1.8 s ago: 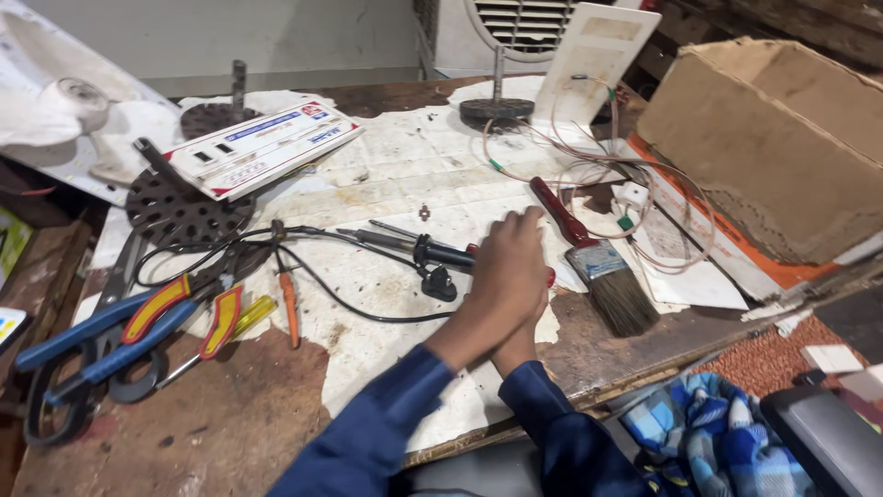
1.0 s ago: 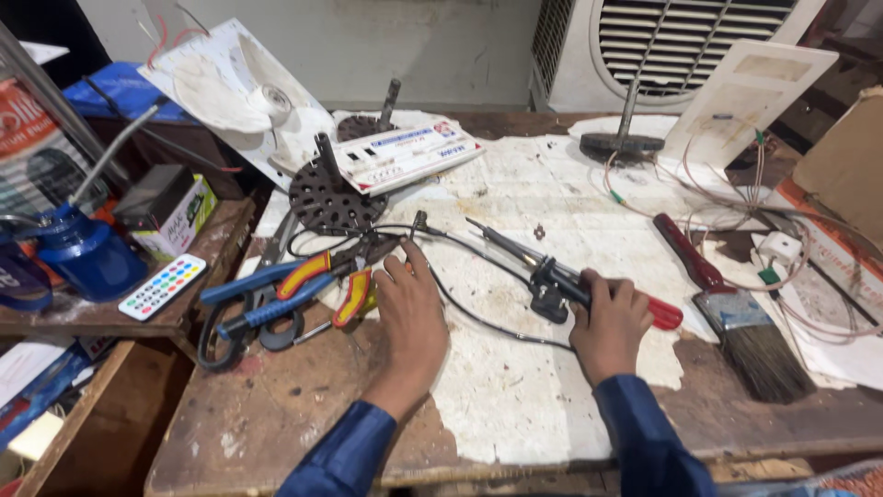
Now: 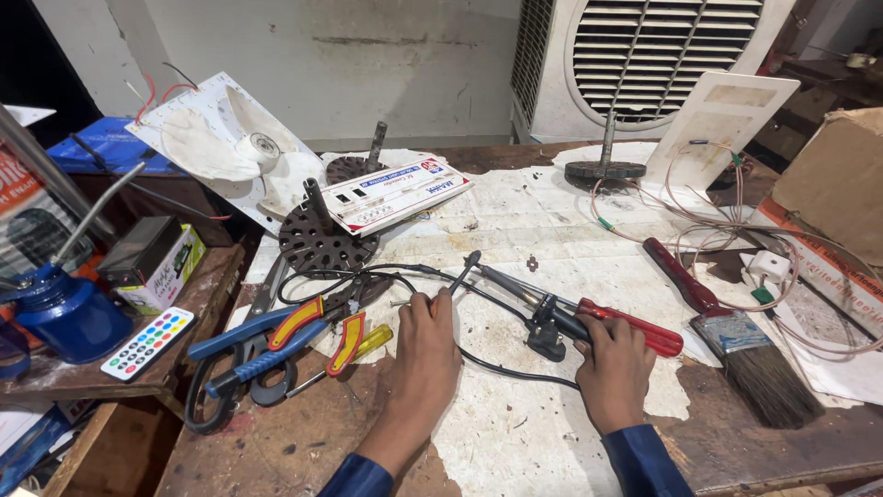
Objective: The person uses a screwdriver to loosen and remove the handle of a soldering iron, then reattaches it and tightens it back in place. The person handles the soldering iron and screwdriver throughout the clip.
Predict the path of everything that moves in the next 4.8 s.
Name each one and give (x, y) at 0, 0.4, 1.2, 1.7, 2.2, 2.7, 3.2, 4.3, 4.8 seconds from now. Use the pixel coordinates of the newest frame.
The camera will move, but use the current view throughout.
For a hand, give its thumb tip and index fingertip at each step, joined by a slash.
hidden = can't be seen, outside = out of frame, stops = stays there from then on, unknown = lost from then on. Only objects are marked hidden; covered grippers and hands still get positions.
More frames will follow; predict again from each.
small orange-handled brush: (451, 290) (474, 295) (467, 286) (484, 287) (468, 283) (468, 279) (517, 313) (492, 296) (493, 295)
left hand: (443, 337)/(440, 294) (462, 332)/(465, 294) (471, 314)/(467, 289) (481, 319)/(477, 293) (476, 312)/(471, 287) (474, 309)/(474, 289) (494, 338)/(514, 309) (494, 330)/(496, 313) (494, 327)/(499, 306)
right hand: (581, 347)/(581, 317) (589, 347)/(590, 315) (591, 338)/(593, 308) (591, 337)/(594, 306) (606, 348)/(605, 313) (598, 353)/(603, 329) stops

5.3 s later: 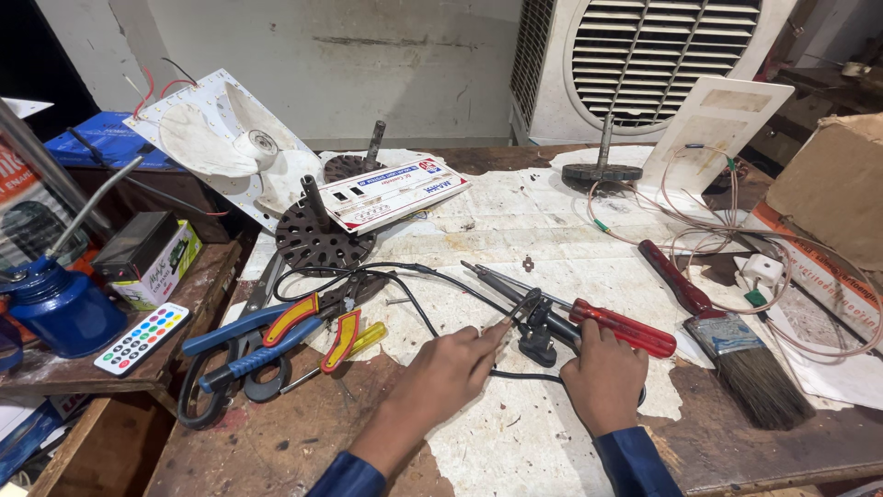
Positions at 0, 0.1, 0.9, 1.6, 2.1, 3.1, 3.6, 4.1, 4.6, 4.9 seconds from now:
small orange-handled brush: (508, 320) (501, 314) (492, 306) (492, 304) (501, 302) (502, 307) (482, 296) (509, 313) (480, 295) (497, 303)
left hand: (490, 343)/(501, 317) (483, 337)/(490, 313) (482, 347)/(488, 314) (487, 339)/(491, 309) (493, 337)/(498, 308) (490, 336)/(495, 313) (482, 332)/(481, 302) (497, 345)/(503, 314) (484, 330)/(484, 305) (493, 340)/(495, 309)
right hand: (578, 360)/(585, 337) (578, 360)/(585, 338) (575, 363)/(583, 340) (583, 355)/(592, 325) (588, 352)/(598, 325) (585, 351)/(590, 332) (589, 345)/(591, 323) (592, 338)/(596, 321) (596, 346)/(591, 320) (596, 349)/(592, 324)

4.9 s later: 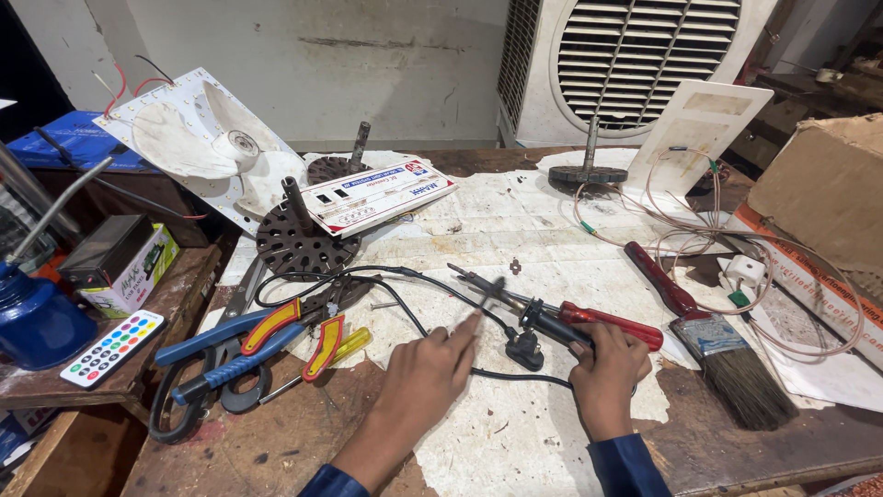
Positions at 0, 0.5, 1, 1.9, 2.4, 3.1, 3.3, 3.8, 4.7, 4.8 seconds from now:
small orange-handled brush: (480, 309) (484, 312) (483, 313) (476, 310) (458, 299) (474, 305) (480, 312) (486, 317) (498, 320) (469, 298)
left hand: (476, 346)/(478, 315) (476, 351)/(479, 319) (473, 347)/(477, 318) (468, 341)/(474, 316) (457, 333)/(460, 308) (466, 339)/(469, 311) (475, 347)/(482, 320) (470, 346)/(477, 318) (474, 354)/(486, 330) (464, 342)/(474, 314)

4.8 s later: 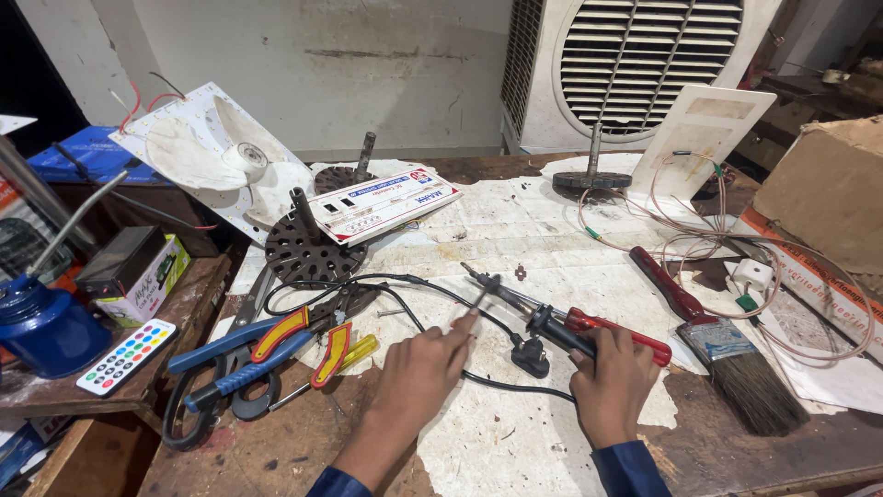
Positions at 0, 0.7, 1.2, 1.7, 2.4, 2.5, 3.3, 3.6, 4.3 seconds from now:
black-handled soldering iron: (539, 319) (537, 321) (538, 321) (536, 324) (531, 330) (532, 329) (559, 314) (546, 323) (542, 332)
small orange-handled brush: (476, 306) (461, 303) (503, 335) (413, 297) (416, 309) (417, 309) (428, 318) (422, 324) (422, 324)
left hand: (471, 350)/(481, 322) (463, 342)/(466, 329) (488, 365)/(495, 344) (423, 333)/(408, 301) (438, 344)/(431, 312) (442, 343)/(435, 318) (439, 338)/(435, 318) (417, 306)/(418, 277) (438, 317)/(437, 300)
right hand: (580, 360)/(590, 337) (584, 352)/(583, 338) (581, 353)/(582, 338) (576, 359)/(584, 340) (580, 364)/(581, 341) (581, 368)/(580, 339) (602, 359)/(601, 330) (592, 361)/(585, 328) (590, 353)/(572, 320)

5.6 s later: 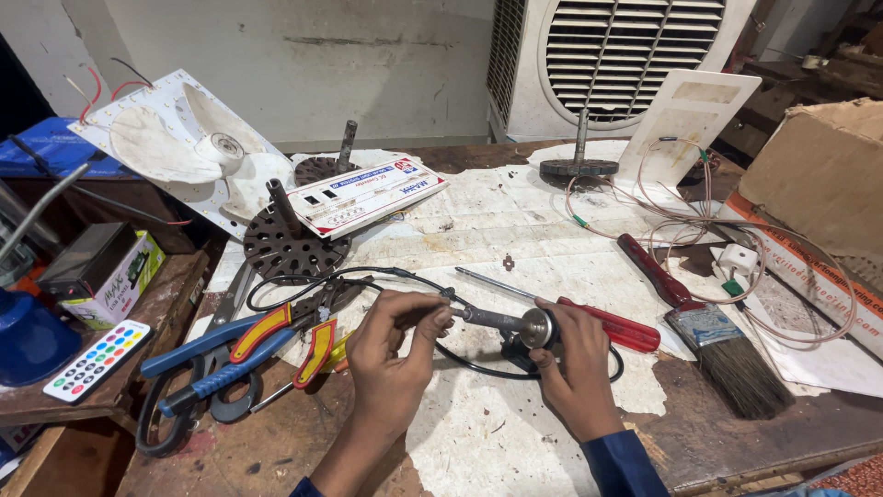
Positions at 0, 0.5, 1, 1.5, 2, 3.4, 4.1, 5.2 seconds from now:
red-handled screwdriver: (563, 306) (563, 306) (563, 306) (563, 306) (563, 306) (563, 306) (568, 317) (388, 264)
left hand: (444, 316)/(438, 301) (458, 312)/(442, 287) (502, 397)/(542, 361) (487, 375)/(513, 327) (486, 382)/(515, 333) (617, 356)/(624, 294) (630, 349)/(669, 305) (321, 230)/(270, 207)
right hand: (530, 348)/(546, 304) (552, 342)/(560, 311) (558, 352)/(554, 318) (544, 355)/(543, 324) (539, 356)/(541, 325) (518, 352)/(526, 316) (514, 350)/(526, 325) (520, 344)/(525, 310)

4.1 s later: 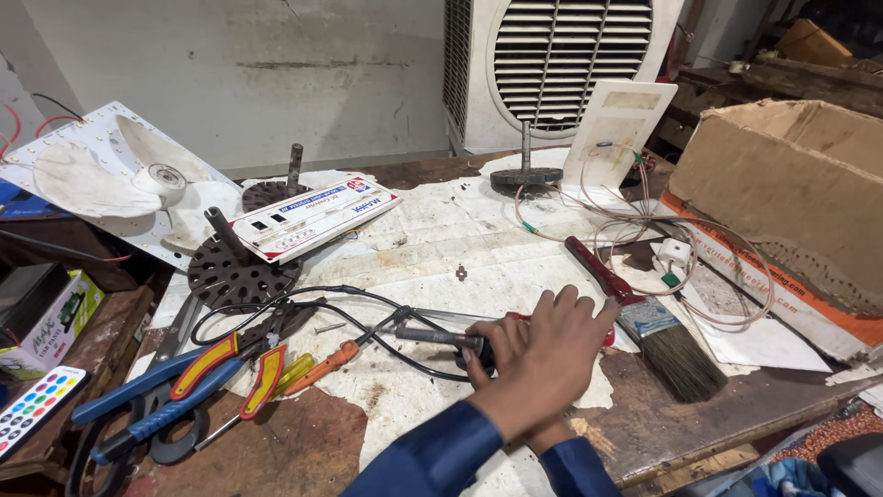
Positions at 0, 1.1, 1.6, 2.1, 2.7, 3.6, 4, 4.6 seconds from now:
black-handled soldering iron: (479, 345) (489, 337) (485, 327) (482, 333) (483, 332) (485, 328) stops
red-handled screwdriver: (513, 319) (336, 283) (337, 283) (342, 287) (345, 285) (355, 269) (355, 273) (354, 279)
left hand: (577, 345)/(608, 300) (261, 253)/(206, 234) (246, 262)/(225, 253) (260, 254)/(230, 244) (265, 258)/(231, 243) (293, 246)/(238, 213) (299, 247)/(241, 219) (291, 233)/(251, 224)
right hand: (470, 357)/(480, 331) (474, 350)/(476, 317) (465, 340)/(488, 304) (461, 342)/(479, 318) (461, 340)/(479, 319) (454, 347)/(482, 302) (457, 344)/(484, 309) (460, 341)/(486, 307)

